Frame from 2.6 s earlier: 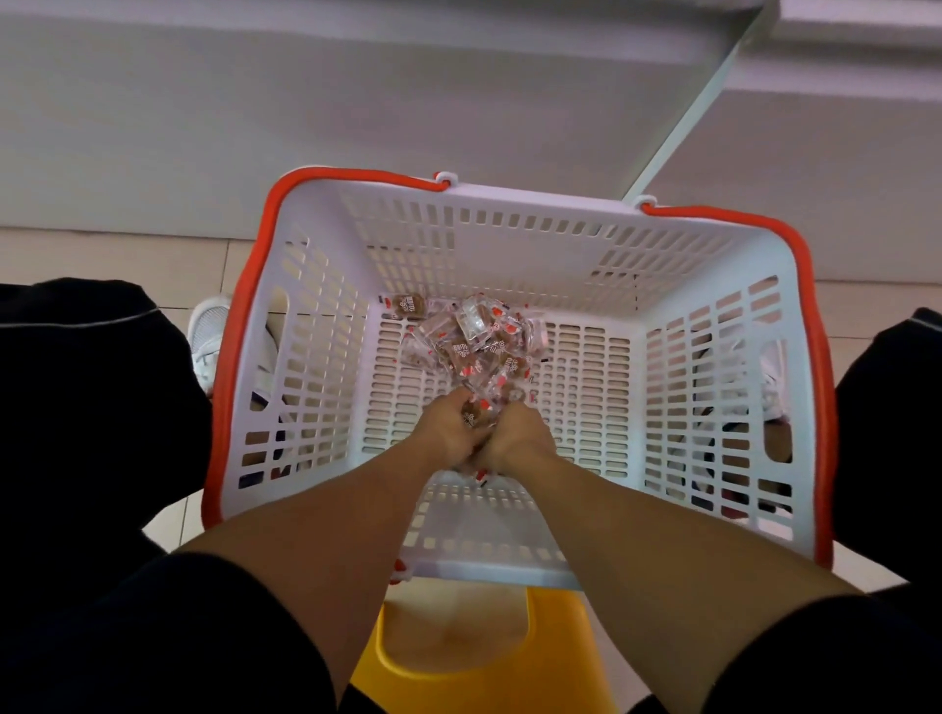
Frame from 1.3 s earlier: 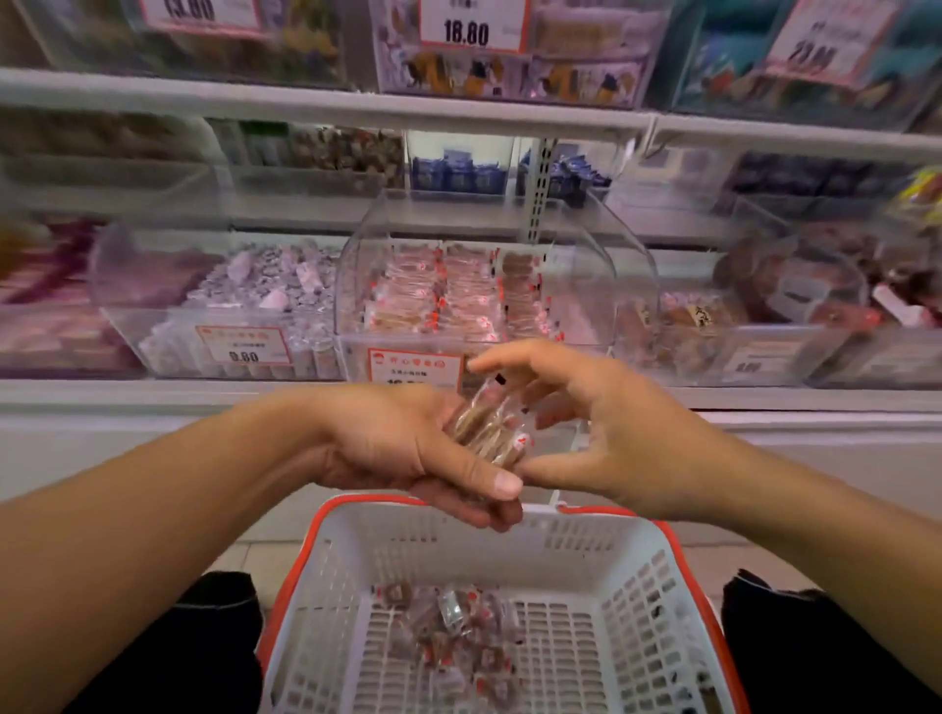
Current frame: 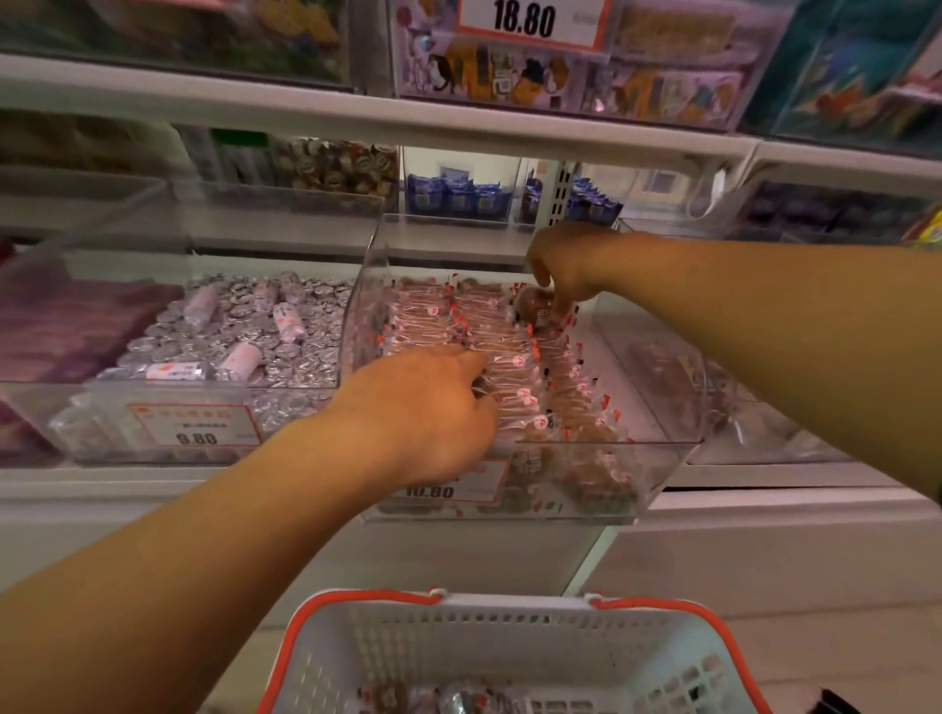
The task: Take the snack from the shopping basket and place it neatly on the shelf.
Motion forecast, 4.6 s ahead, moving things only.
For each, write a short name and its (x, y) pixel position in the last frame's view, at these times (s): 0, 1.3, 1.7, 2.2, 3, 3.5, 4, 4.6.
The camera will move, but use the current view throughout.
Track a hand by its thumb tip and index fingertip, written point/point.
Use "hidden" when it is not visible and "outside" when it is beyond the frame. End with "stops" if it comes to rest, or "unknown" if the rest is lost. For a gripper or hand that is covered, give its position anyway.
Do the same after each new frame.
bunch of clear-wrapped brown snacks: hidden outside outside outside (558, 625) (617, 511) (631, 543) (547, 317)
left hand: (497, 383)/(489, 341) outside outside outside (557, 692)/(585, 645) (634, 501)/(686, 555) (654, 606)/(669, 571) (482, 369)/(475, 359)
right hand: (553, 322)/(552, 287) outside outside/(488, 688) outside (623, 700)/(587, 612) (663, 568)/(584, 423) (639, 602)/(587, 507) (547, 342)/(550, 309)

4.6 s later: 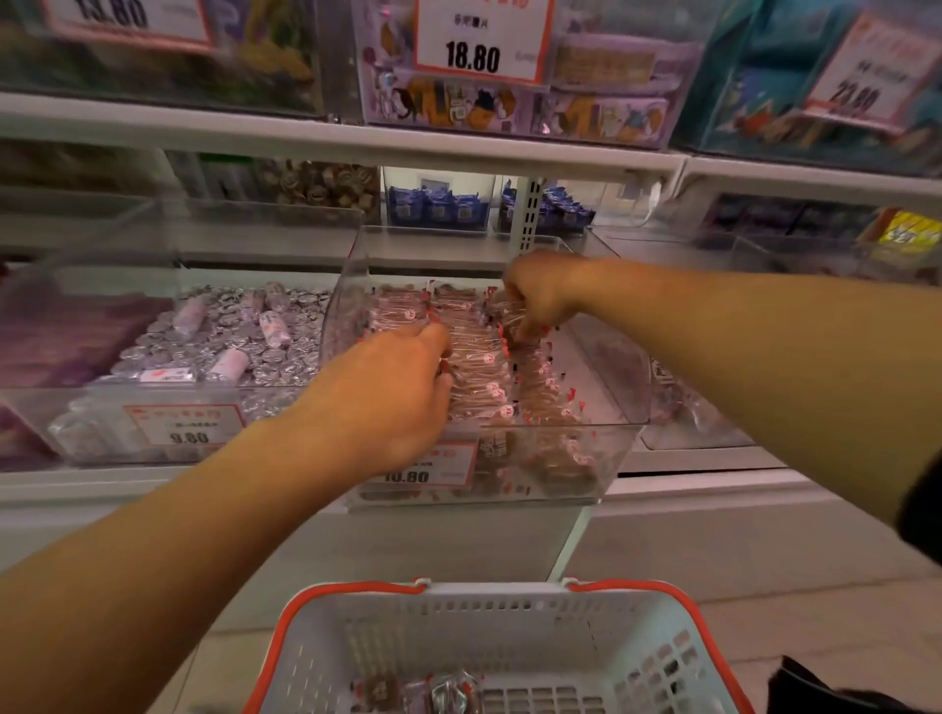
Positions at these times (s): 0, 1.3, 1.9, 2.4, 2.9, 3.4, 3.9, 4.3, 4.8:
bunch of clear-wrapped brown snacks: hidden outside outside outside outside outside (483, 684) (579, 658) (581, 638)
left hand: (452, 364)/(447, 355) outside/(379, 681) outside/(384, 675) outside/(372, 705) outside (432, 711)/outside (501, 603)/(547, 618) (606, 590)/(613, 533) (615, 518)/(571, 423)
right hand: (518, 341)/(521, 310) outside/(515, 700) outside outside outside outside (520, 634)/(478, 558) (594, 616)/(562, 555) (583, 647)/(517, 551)

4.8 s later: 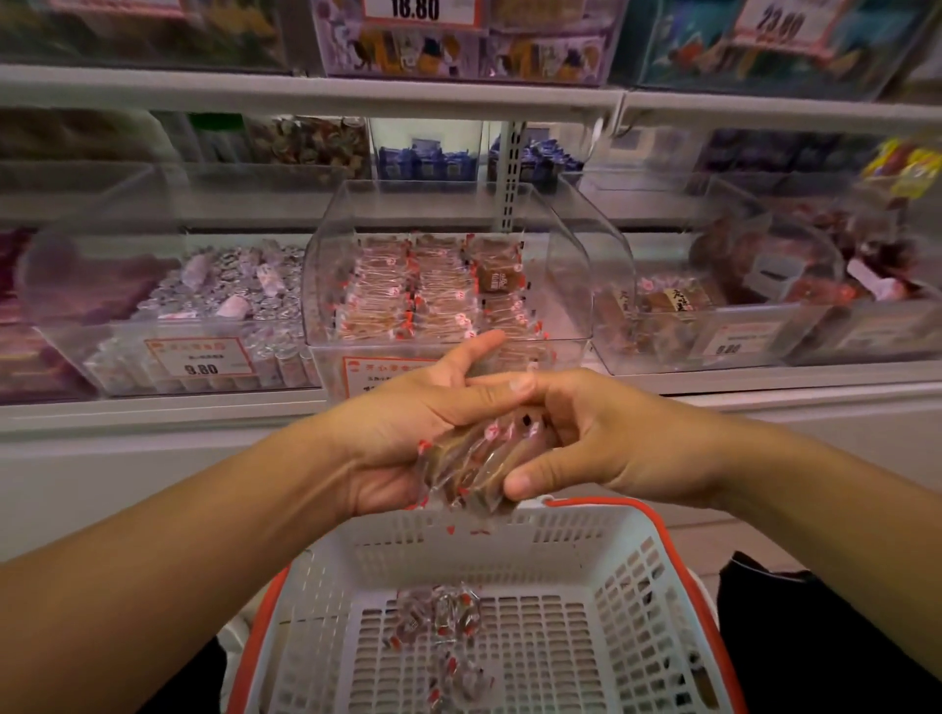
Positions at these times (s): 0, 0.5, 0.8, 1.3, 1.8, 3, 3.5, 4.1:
bunch of clear-wrapped brown snacks: (486, 462) (503, 386) (496, 375) (484, 240) (488, 271) hidden hidden hidden
left hand: (529, 391)/(517, 335) (471, 295)/(538, 367) (473, 318)/(510, 371) (423, 200)/(439, 218) (423, 297)/(419, 300) (414, 620)/(371, 617) (430, 620)/(414, 610) (424, 601)/(431, 614)
right hand: (507, 492)/(458, 425) (532, 406)/(501, 370) (474, 423)/(477, 330) (492, 274)/(507, 251) (497, 294)/(483, 246) (439, 684)/(494, 595) (439, 607)/(464, 592) (469, 607)/(464, 605)

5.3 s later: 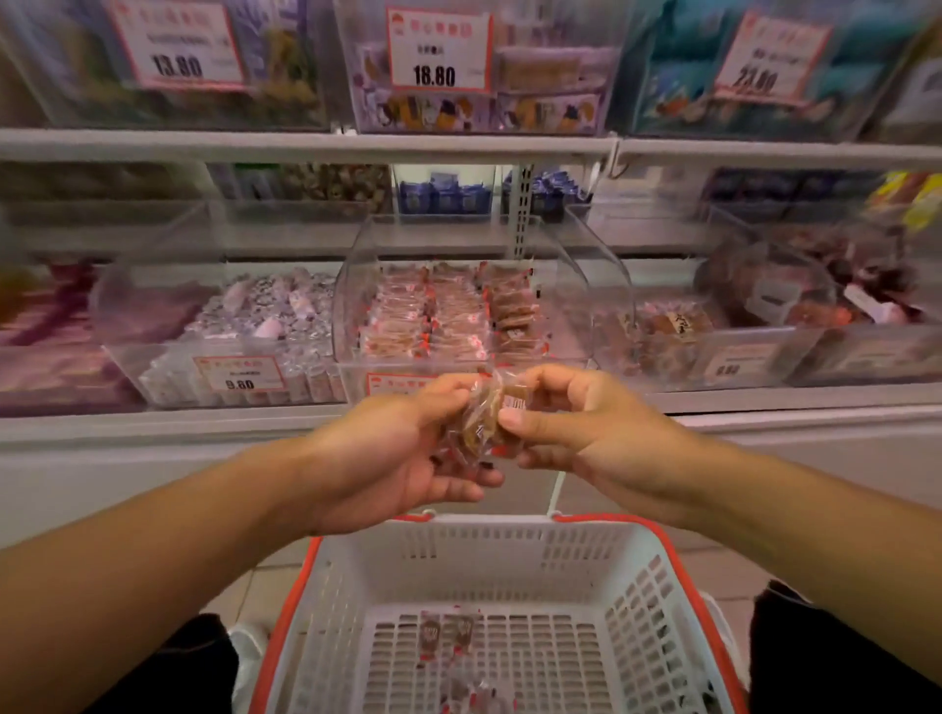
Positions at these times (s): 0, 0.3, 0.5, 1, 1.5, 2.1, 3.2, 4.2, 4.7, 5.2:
bunch of clear-wrapped brown snacks: (487, 420) (522, 355) (525, 341) (516, 340) (529, 285) (513, 330) (507, 316) (561, 270) (583, 265) (526, 307)
left hand: (469, 389)/(516, 394) (517, 343)/(543, 350) (513, 344)/(532, 333) (512, 308)/(525, 333) (452, 286)/(458, 281) (435, 324)/(434, 338) (436, 323)/(435, 334) (522, 350)/(521, 333) (532, 315)/(525, 312) (497, 314)/(508, 310)
right hand: (499, 421)/(496, 401) (531, 373)/(538, 357) (517, 365)/(514, 287) (516, 372)/(512, 331) (537, 320)/(544, 301) (526, 350)/(524, 336) (529, 331)/(522, 317) (557, 305)/(555, 281) (574, 300)/(561, 271) (526, 331)/(542, 313)

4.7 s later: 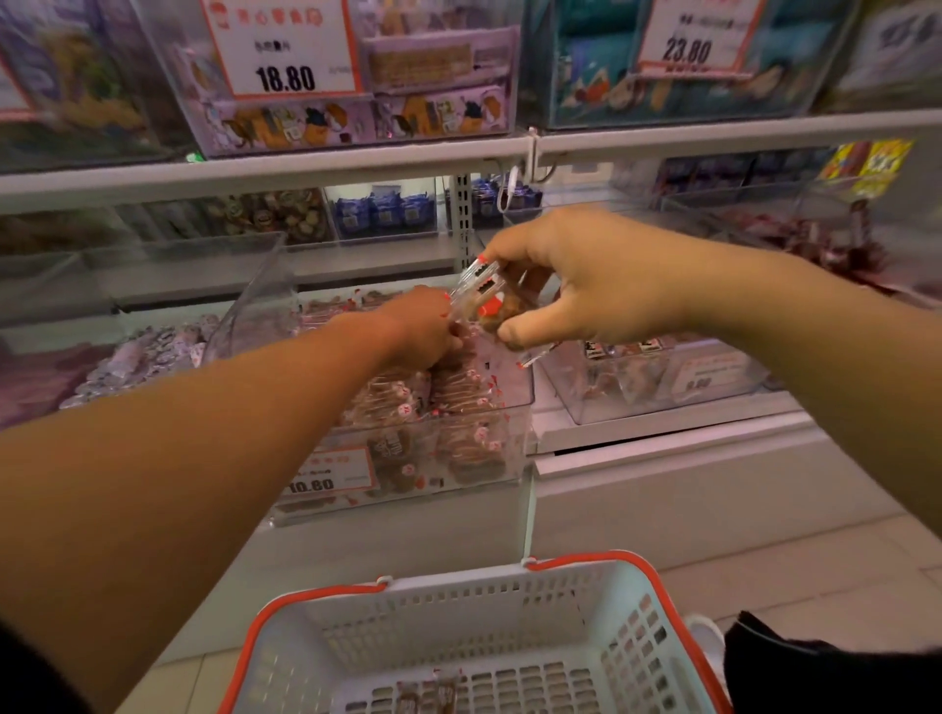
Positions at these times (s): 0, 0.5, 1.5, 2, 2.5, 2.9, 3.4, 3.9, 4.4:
bunch of clear-wrapped brown snacks: (497, 299) (457, 342) (410, 393) hidden hidden hidden hidden hidden hidden
bunch of clear-wrapped brown snacks: (430, 695) (430, 695) (430, 695) (430, 695) outside outside outside outside outside
left hand: (470, 344)/(463, 341) (430, 347)/(440, 344) (341, 504)/(344, 495) outside (451, 697)/(395, 706) (460, 689)/(417, 682) (454, 711)/(432, 671) (447, 710)/outside (442, 683)/(450, 696)
right hand: (496, 341)/(477, 304) (460, 370)/(475, 346) (388, 342)/(402, 341) outside outside outside outside outside (461, 708)/outside

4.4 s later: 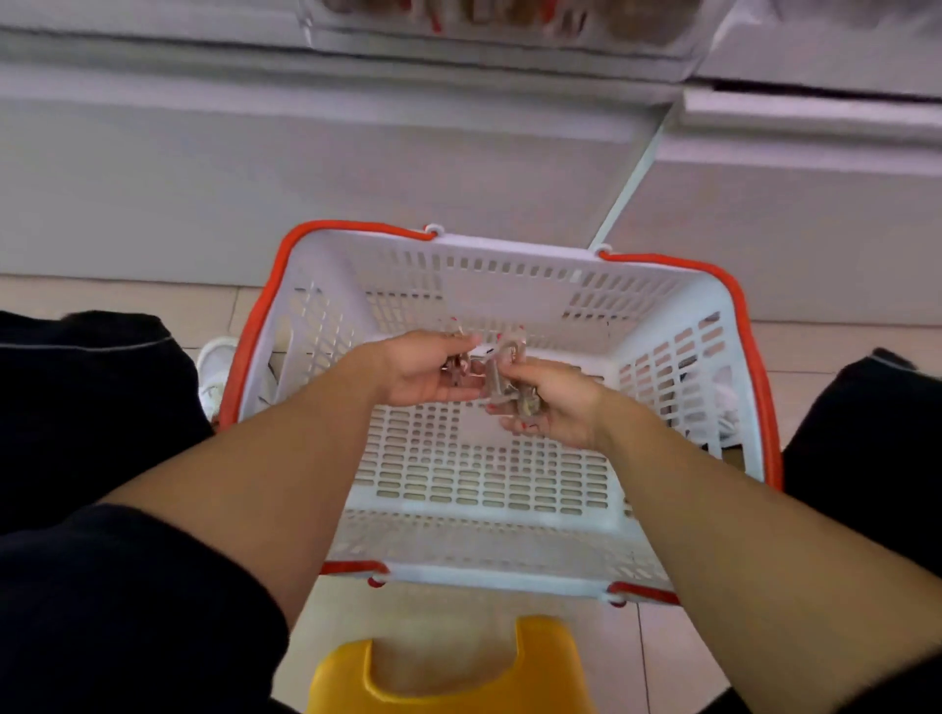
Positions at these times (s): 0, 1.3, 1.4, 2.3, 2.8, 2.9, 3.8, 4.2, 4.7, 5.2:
bunch of clear-wrapped brown snacks: (495, 377) hidden hidden hidden hidden hidden hidden hidden outside outside
left hand: (479, 342)/(486, 353) outside outside outside outside outside outside unknown
right hand: (496, 363)/(484, 373) outside outside outside outside outside outside outside outside outside

